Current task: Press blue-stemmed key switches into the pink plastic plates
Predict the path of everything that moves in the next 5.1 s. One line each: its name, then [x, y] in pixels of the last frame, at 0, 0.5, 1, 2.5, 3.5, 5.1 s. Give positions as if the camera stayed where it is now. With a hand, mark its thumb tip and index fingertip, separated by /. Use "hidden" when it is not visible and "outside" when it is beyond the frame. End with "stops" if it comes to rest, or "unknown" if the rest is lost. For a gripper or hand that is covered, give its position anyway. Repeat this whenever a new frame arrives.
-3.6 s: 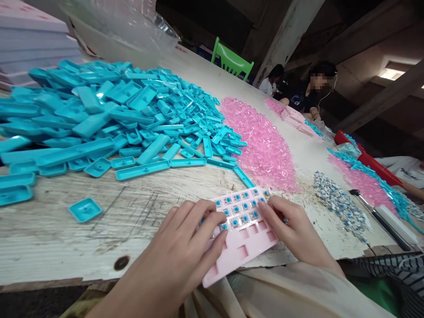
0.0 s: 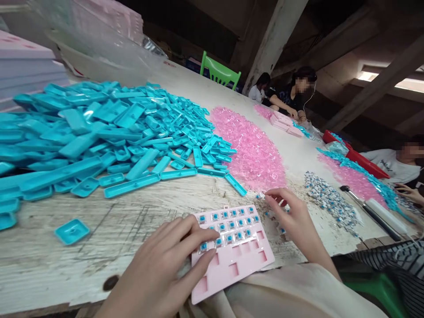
pink plastic keyboard plate: [231, 247] [228, 219] [224, 219] [224, 218] [223, 219] [220, 214]
blue-stemmed key switch: [262, 196] [254, 210] [231, 211] [207, 227] [207, 226] hidden
left hand: [213, 247]/[219, 239] [196, 230]/[206, 205] [176, 215]/[180, 194] [172, 214]/[176, 202] [179, 216]/[177, 208] [172, 223]/[188, 211]
right hand: [268, 196]/[264, 199] [254, 217]/[252, 207] [228, 219]/[227, 210] [208, 229]/[211, 232] [207, 229]/[213, 235] [200, 230]/[203, 239]

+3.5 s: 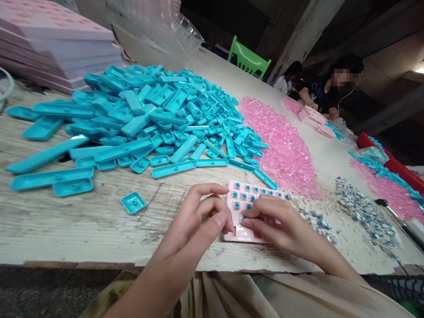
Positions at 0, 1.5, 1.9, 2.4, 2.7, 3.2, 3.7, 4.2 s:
left hand: [230, 206]/[225, 197] [232, 213]/[234, 202] [207, 192]/[207, 196] [206, 197]/[208, 197] [202, 200]/[208, 198] [207, 203]/[211, 203] [211, 202]/[216, 201] [209, 201]/[212, 203]

